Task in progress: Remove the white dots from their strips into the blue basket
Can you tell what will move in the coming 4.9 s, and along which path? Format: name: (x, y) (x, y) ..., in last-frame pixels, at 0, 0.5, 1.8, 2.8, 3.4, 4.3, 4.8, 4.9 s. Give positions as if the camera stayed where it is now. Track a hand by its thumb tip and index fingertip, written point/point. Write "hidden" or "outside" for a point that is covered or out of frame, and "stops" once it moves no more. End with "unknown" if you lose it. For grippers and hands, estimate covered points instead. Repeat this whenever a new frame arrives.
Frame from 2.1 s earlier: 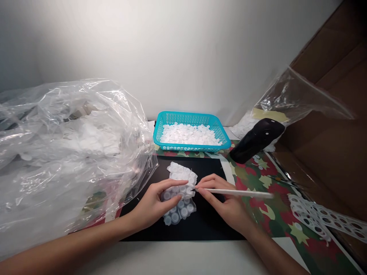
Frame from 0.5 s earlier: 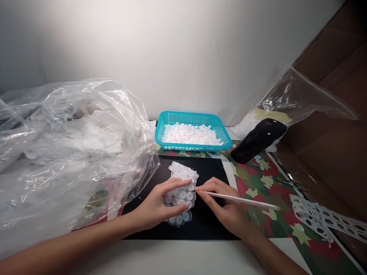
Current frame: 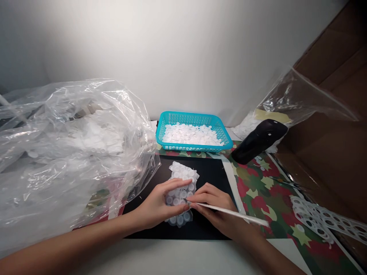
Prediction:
white craft knife: (226, 212) (230, 207) (251, 202) (221, 219) (242, 198) (221, 204) (226, 218) (230, 212)
left hand: (189, 207)/(193, 182) (189, 207)/(195, 182) (187, 199)/(191, 178) (188, 201)/(193, 184) (185, 201)/(193, 187) (187, 203)/(194, 183) (185, 198)/(190, 180) (185, 197)/(190, 181)
right hand: (196, 205)/(188, 202) (199, 201)/(191, 201) (211, 194)/(204, 192) (191, 205)/(185, 203) (206, 195)/(199, 198) (195, 202)/(191, 204) (198, 195)/(192, 192) (200, 194)/(194, 192)

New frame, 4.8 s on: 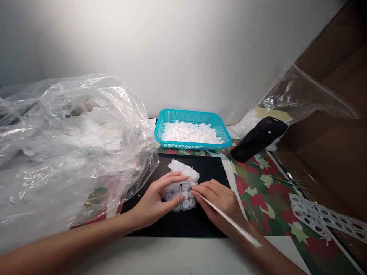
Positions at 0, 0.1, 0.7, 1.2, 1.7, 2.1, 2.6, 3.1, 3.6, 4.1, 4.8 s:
white craft knife: (224, 216) (229, 210) (237, 195) (219, 203) (217, 214) (220, 199) (219, 198) (215, 198) (216, 197) (213, 206) (213, 218)
left hand: (184, 197)/(189, 178) (184, 195)/(189, 179) (184, 194)/(185, 178) (179, 194)/(185, 180) (179, 193)/(184, 180) (178, 188)/(182, 177) (174, 187)/(180, 177) (177, 190)/(180, 179) (176, 187)/(179, 179) (176, 187)/(177, 179) (170, 186)/(171, 180)
right hand: (197, 193)/(191, 190) (199, 192)/(193, 190) (204, 188)/(197, 188) (193, 201)/(184, 199) (188, 201)/(179, 198) (193, 196)/(187, 197) (194, 194)/(190, 199) (191, 195)/(187, 200) (191, 193)/(190, 202) (188, 198)/(183, 201) (185, 201)/(180, 202)

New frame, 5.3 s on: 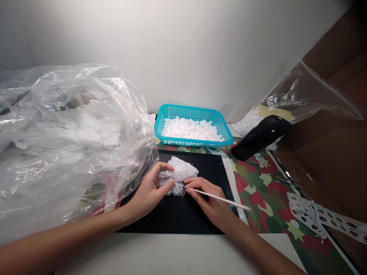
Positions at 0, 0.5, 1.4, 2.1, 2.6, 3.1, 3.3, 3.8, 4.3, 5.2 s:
white craft knife: (217, 198) (225, 202) (222, 213) (216, 228) (223, 219) (224, 214) (225, 216) (225, 216) (224, 214) (222, 223)
left hand: (174, 179)/(173, 171) (177, 185)/(176, 166) (177, 190)/(178, 172) (180, 187)/(178, 175) (177, 186)/(177, 172) (177, 190)/(182, 181) (179, 192)/(182, 188) (182, 194)/(181, 189) (182, 194)/(181, 189) (178, 186)/(180, 189)
right hand: (191, 191)/(186, 192) (197, 192)/(191, 190) (192, 206)/(185, 205) (188, 204)/(181, 202) (191, 209)/(185, 208) (195, 206)/(188, 205) (196, 209)/(188, 207) (196, 209)/(187, 208) (195, 209)/(186, 206) (191, 207)/(185, 204)

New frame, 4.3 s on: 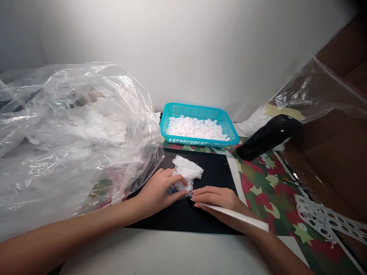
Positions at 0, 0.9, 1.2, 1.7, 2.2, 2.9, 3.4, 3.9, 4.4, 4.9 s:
white dotted strip sheet: (186, 175) (188, 175) (186, 176) (185, 179) (180, 176) (178, 169) (152, 128) (153, 161) hidden hidden
white craft knife: (231, 213) (229, 223) (228, 226) (229, 235) (237, 214) (220, 210) (220, 210) (220, 210) (220, 210) hidden
blue plastic basket: (198, 126) (198, 126) (198, 126) (198, 126) (198, 126) (198, 126) (198, 126) (196, 130) (195, 154) (213, 185)
left hand: (187, 192)/(186, 187) (183, 184)/(185, 187) (185, 193)/(184, 184) (188, 193)/(183, 183) (184, 180)/(178, 173) (183, 174)/(189, 143) (144, 116)/(156, 73) (137, 153)/(152, 121) unknown
right hand: (200, 207)/(192, 204) (197, 205)/(191, 202) (196, 204)/(190, 202) (196, 205)/(189, 203) (210, 192)/(202, 187) (236, 175)/(235, 172) (225, 141)/(227, 141) (199, 147)/(190, 145) (204, 177)/(195, 181) (188, 217)/(179, 134)

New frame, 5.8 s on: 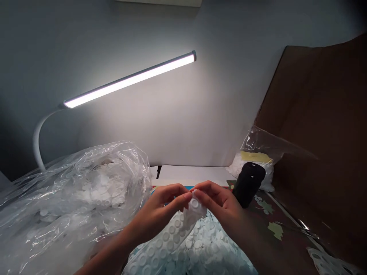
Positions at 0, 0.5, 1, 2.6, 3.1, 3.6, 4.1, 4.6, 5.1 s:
white dotted strip sheet: (175, 231) (176, 235) (166, 243) hidden (134, 196) (187, 208) (195, 219) (201, 214) (186, 219)
left hand: (192, 195)/(190, 210) (193, 202)/(192, 214) (192, 204)/(190, 214) unknown
right hand: (197, 190)/(193, 195) (200, 192)/(196, 188) (201, 194)/(204, 197) (182, 260)/(172, 238) outside/(157, 267) (219, 179)/(222, 217) (210, 202)/(205, 213) (209, 207)/(210, 214) (206, 232)/(203, 199)

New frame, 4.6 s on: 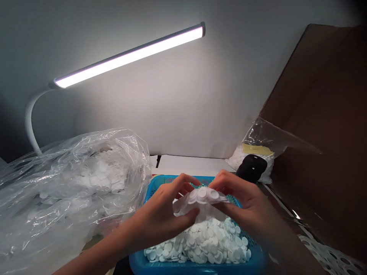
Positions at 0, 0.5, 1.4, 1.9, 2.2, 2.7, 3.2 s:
white dotted strip sheet: (201, 202) (186, 206) (202, 202) (202, 205) (202, 205) (201, 216) (197, 220)
left hand: (197, 213)/(202, 190) (182, 187)/(189, 189) (184, 184)/(190, 198) (191, 190)/(196, 196) (193, 193)/(196, 199) (201, 211)/(208, 220) (197, 206)/(203, 216)
right hand: (210, 196)/(210, 202) (206, 219)/(204, 187) (218, 195)/(216, 198) (214, 202)/(214, 203) (211, 210)/(212, 204) (205, 210)/(204, 214) (201, 206)/(197, 210)

